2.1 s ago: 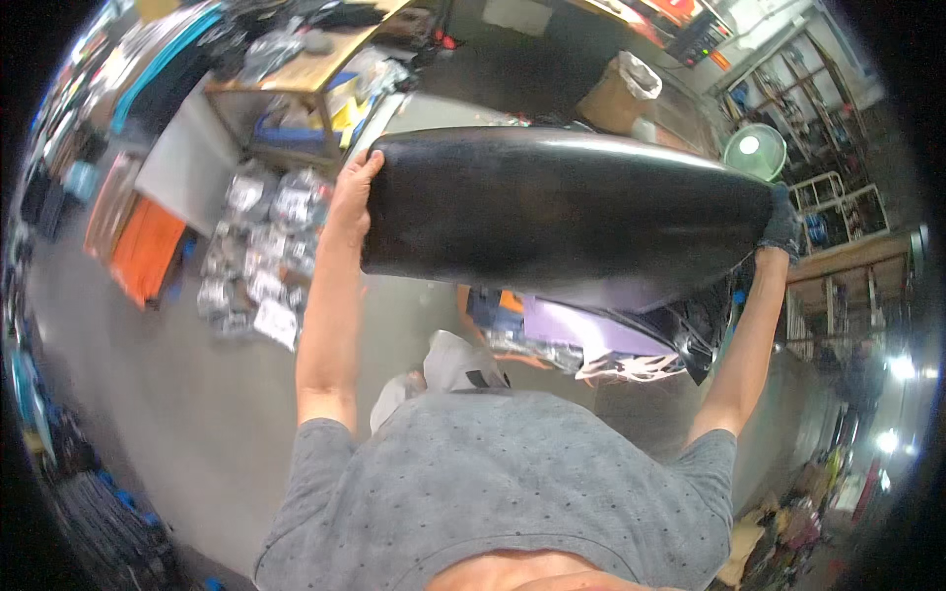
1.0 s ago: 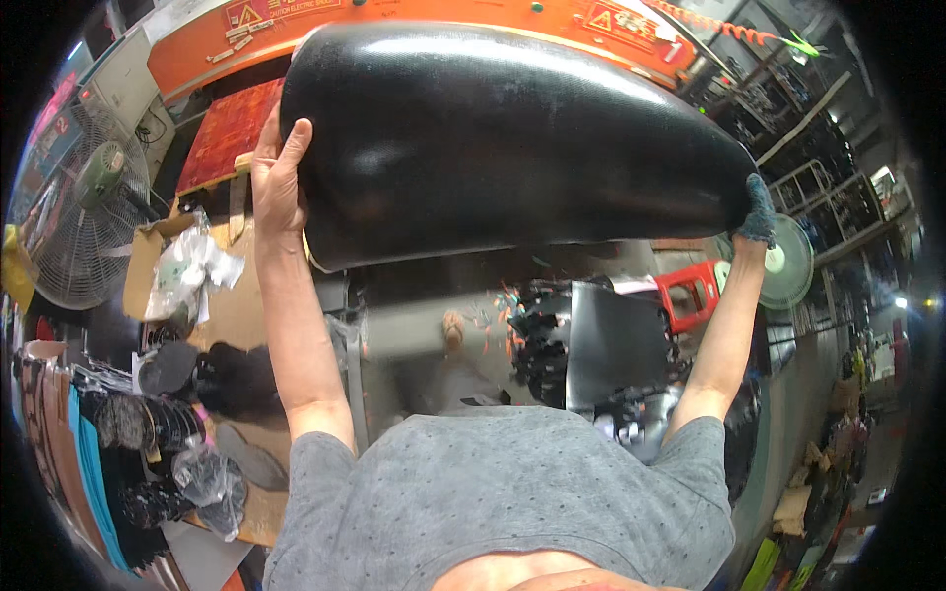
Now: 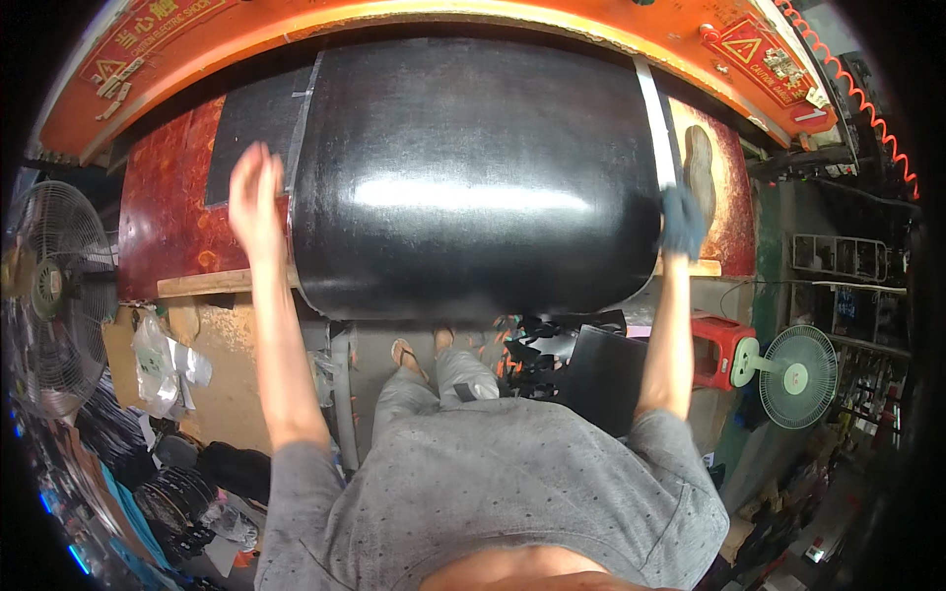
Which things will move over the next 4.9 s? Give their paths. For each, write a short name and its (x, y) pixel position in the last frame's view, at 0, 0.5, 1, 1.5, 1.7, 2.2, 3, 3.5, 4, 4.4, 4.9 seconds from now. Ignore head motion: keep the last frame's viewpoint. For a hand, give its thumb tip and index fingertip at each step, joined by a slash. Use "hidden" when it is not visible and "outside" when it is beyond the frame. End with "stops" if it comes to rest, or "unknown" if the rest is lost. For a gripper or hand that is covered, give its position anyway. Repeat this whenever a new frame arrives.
large glossy black sheet: (476, 170) (481, 198) (487, 176) (517, 118) (532, 96) (517, 103) (517, 103) (517, 103) (519, 106) (525, 128) (532, 154)
sole-shaped cutting die: (699, 174) (699, 174) (699, 174) (699, 174) (699, 174) (702, 168) (527, 98) (403, 71) (399, 91) stops
red sliding press table with wooden edge: (200, 236) (200, 236) (200, 236) (200, 236) (200, 236) (200, 236) (364, 210) (325, 195) (391, 229) (370, 305) (391, 301)
left hand: (267, 172)/(258, 153) (339, 302)/(327, 309) (329, 117)/(313, 132) (320, 118)/(299, 102) (331, 90)/(309, 80) (328, 174)/(321, 159) (407, 247)/(406, 248) (420, 244)/(420, 240) (405, 230)/(402, 228) (469, 420)/(477, 411) outside
right hand: (670, 192)/(667, 190) (641, 297)/(647, 301) (668, 145)/(673, 167) (653, 141)/(650, 146) (656, 110)/(660, 119) (682, 186)/(693, 185) (520, 118)/(548, 86) (397, 83)/(434, 54) (699, 63)/(688, 68) (511, 265)/(519, 254) (515, 246)/(533, 242)

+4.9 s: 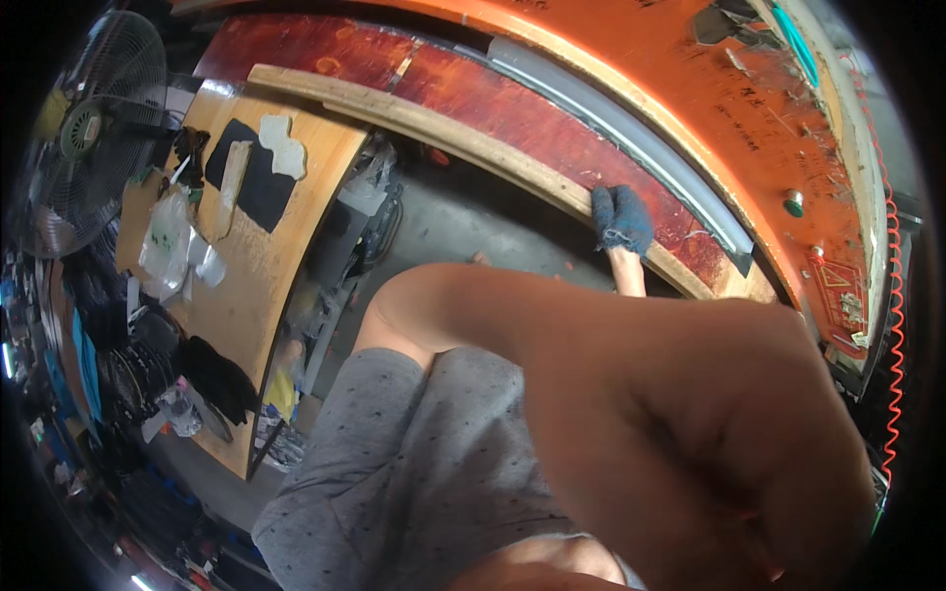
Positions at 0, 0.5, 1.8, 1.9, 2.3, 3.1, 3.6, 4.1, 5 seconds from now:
large glossy black sheet: (641, 133) (632, 158) (549, 164) (631, 195) hidden hidden (556, 180) (507, 171) (498, 110)
sole-shaped cutting die: (589, 10) (589, 10) (593, 178) (595, 161) hidden hidden (507, 124) (576, 195) (544, 120)
red sliding press table with wooden edge: (510, 126) (500, 158) (458, 259) (466, 233) (456, 181) (468, 141) (416, 232) (399, 270) (430, 166)
left hand: (689, 537)/(670, 548) (511, 210)/(508, 202) (450, 289)/(442, 288) (447, 261)/(441, 261) (414, 203)/(411, 196) (438, 173)/(435, 169) (417, 283)/(407, 280) (404, 326)/(395, 324) (402, 184)/(397, 176)
right hand: (596, 191)/(608, 200) (577, 235)/(591, 246) (600, 163)/(630, 154) (662, 187)/(673, 188) (615, 204)/(616, 196) (522, 201)/(533, 202) (460, 145)/(526, 120) (530, 207)/(592, 179) (707, 129)/(691, 131)

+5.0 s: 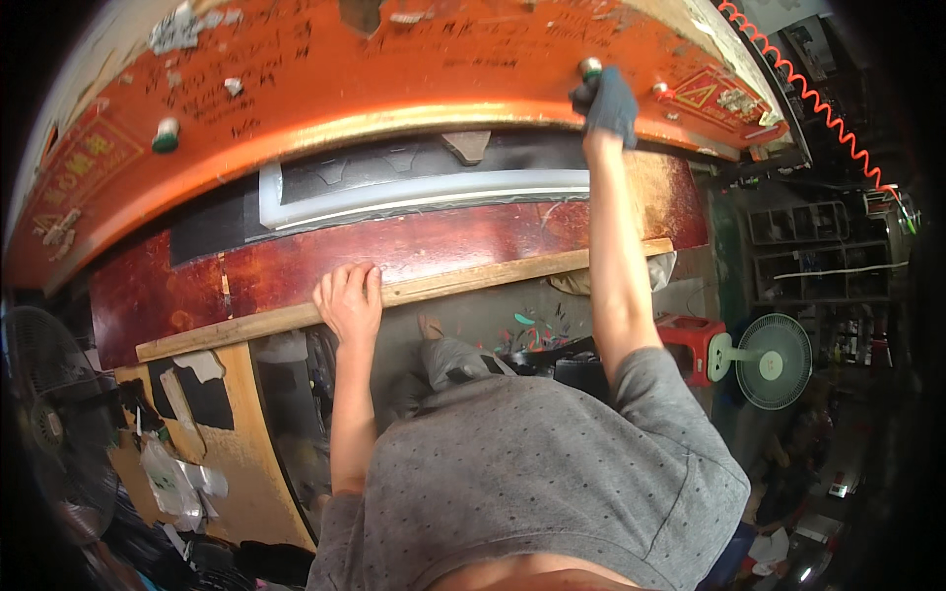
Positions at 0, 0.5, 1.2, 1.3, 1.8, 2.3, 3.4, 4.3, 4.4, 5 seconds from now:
large glossy black sheet: (429, 157) (426, 158) (423, 159) (423, 169) (444, 227) (444, 227) hidden (443, 178) (440, 192) (447, 199)
sole-shaped cutting die: (467, 143) (467, 143) (467, 143) (467, 143) (522, 207) (541, 193) hidden (528, 151) (532, 160) (615, 190)
red sliding press table with wooden edge: (387, 244) (395, 196) (385, 256) (388, 281) (408, 384) (401, 381) (407, 188) (397, 318) (403, 349) (409, 387)
left hand: (379, 269)/(369, 265) (420, 233)/(406, 224) (434, 291)/(421, 281) (438, 313)/(429, 310) (463, 408)/(454, 418) (455, 404)/(447, 413) (428, 219)/(414, 218) (461, 345)/(449, 354) (469, 368)/(457, 380) (484, 414)/(472, 421)
right hand: (594, 75)/(581, 85) (475, 226)/(484, 209) (478, 254)/(495, 255) (474, 207)/(494, 190) (495, 208)/(519, 168) (515, 215)/(542, 178) (465, 233)/(475, 207) (504, 174)/(538, 132) (499, 191)/(539, 145) (589, 207)/(617, 177)

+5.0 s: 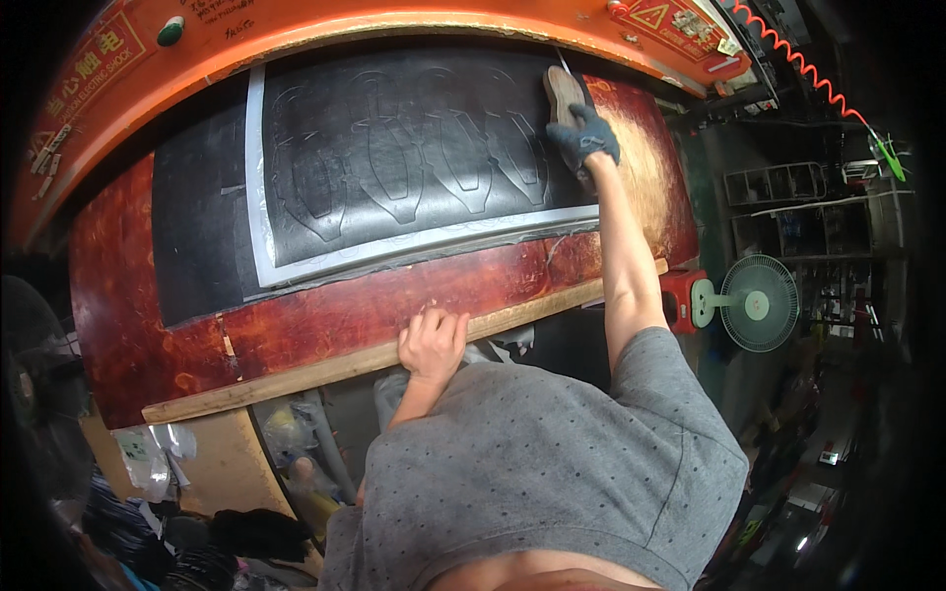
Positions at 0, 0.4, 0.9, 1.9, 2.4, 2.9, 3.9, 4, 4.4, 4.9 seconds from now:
large glossy black sheet: (421, 133) (409, 146) hidden hidden (403, 92) (416, 128) (432, 140) (432, 141) (397, 174) (375, 167)
sole-shaped cutting die: (569, 118) (551, 114) hidden hidden (551, 79) (581, 127) (629, 202) stops
red sliding press table with wooden edge: (392, 298) (380, 285) (354, 120) (359, 102) (358, 220) (378, 298) (383, 332) stops
stack of black sole cutouts: hidden hidden hidden hidden hidden hidden (298, 176) (299, 179) (310, 245) (430, 79)
left hand: (464, 317)/(453, 324) (449, 289)/(437, 300) (397, 137)/(384, 136) (394, 136)/(377, 117) (422, 233)/(410, 245) (445, 312)/(436, 313) (265, 212)/(273, 220) (262, 219)/(273, 226) (310, 313)/(310, 283) (311, 309)/(318, 292)
right hand: (546, 131)/(571, 109) (532, 121)/(557, 98) (486, 66)/(484, 70) (431, 140)/(439, 113) (535, 97)/(567, 80) (567, 133)/(590, 113) (587, 153)/(598, 165) (591, 156)/(600, 167) (461, 258)/(452, 192) (466, 61)/(450, 50)

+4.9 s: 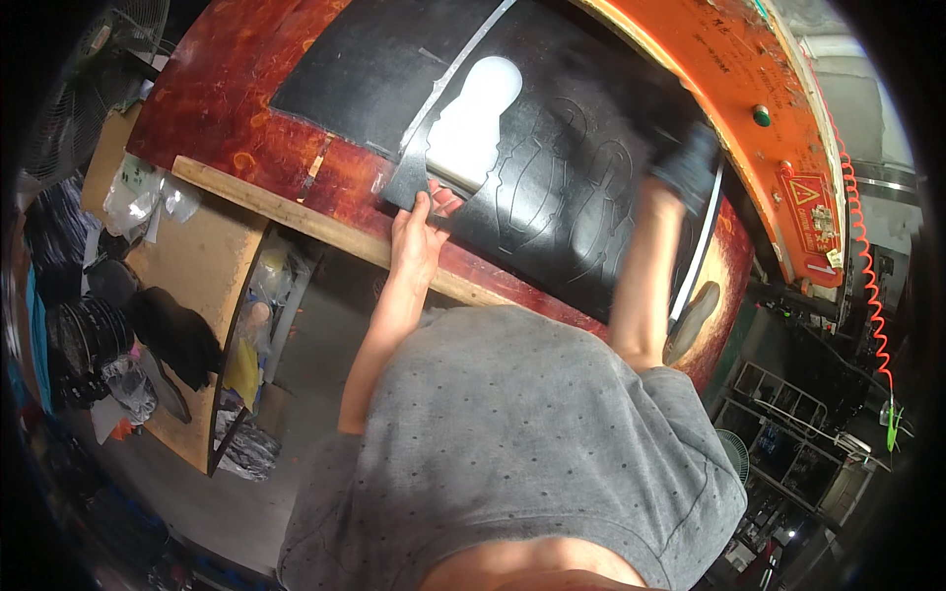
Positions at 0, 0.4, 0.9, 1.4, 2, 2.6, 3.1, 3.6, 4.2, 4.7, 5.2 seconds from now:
large glossy black sheet: (562, 133) (564, 147) (579, 168) (587, 172) (588, 165) (602, 177) (611, 171) (581, 143) (581, 143) (581, 143) (625, 161)
stack of black sole cutouts: (658, 111) (532, 190) (721, 179) (590, 220) (632, 236) (735, 227) (665, 254) (752, 247) (685, 205) (656, 184) (632, 138)
left hand: (421, 191)/(433, 184) (501, 228)/(519, 232) (516, 246)/(532, 246) (524, 238)/(564, 240) (599, 282)/(608, 273) (613, 321)/(619, 312) (611, 270)/(647, 266) (590, 339)/(586, 335) (684, 221)/(670, 202) (658, 176)/(646, 163) (639, 122)/(612, 97)
right hand: (690, 122)/(684, 104) (516, 237)/(519, 190) (699, 227)/(708, 204) (584, 247)/(592, 205) (624, 292)/(630, 252) (699, 281)/(716, 256) (643, 320)/(668, 263) (741, 245)/(742, 240) (701, 201)/(696, 200) (640, 230)/(645, 213) (631, 283)/(637, 264)

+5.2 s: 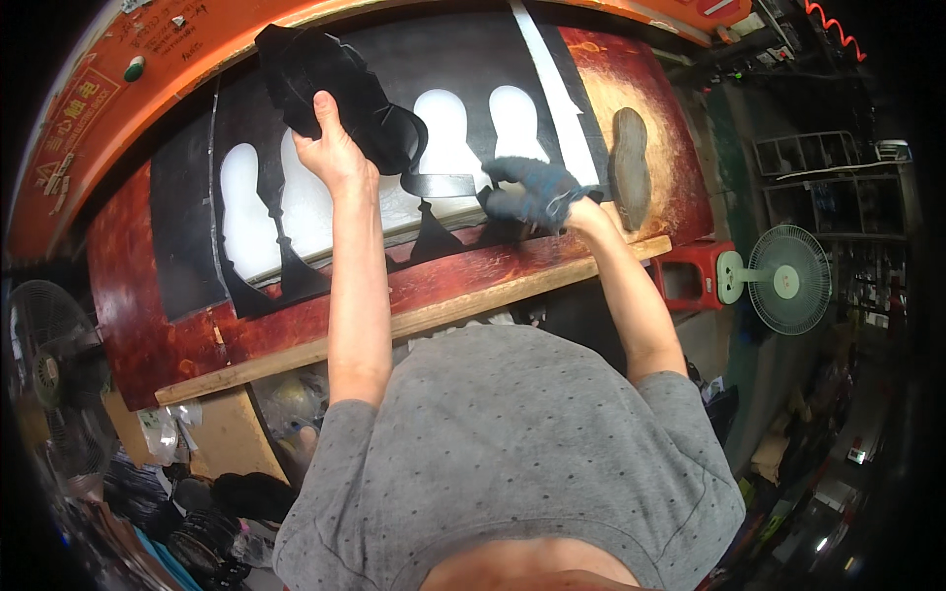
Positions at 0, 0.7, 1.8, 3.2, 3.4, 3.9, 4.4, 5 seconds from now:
large glossy black sheet: (414, 96) (338, 122) stops
stack of black sole cutouts: (340, 100) (408, 155) (416, 136) (440, 162) (439, 166) (421, 164) (383, 155) (453, 121)
small black scrap strip: hidden hidden hidden (463, 123) (453, 124) (444, 141) (659, 139) (642, 149)
left hand: (322, 89)/(303, 90) (366, 115)/(389, 110) (414, 144)/(404, 131) (428, 156)/(424, 143) (425, 159)/(426, 143) (416, 155)/(396, 148) (377, 143)/(369, 131) (450, 157)/(432, 126)
right hand: (492, 200)/(493, 173) (399, 98)/(410, 42) (432, 154)/(450, 144) (467, 168)/(465, 163) (478, 153)/(467, 144) (454, 166)/(471, 155) (673, 131)/(675, 136) (457, 182)/(465, 159)

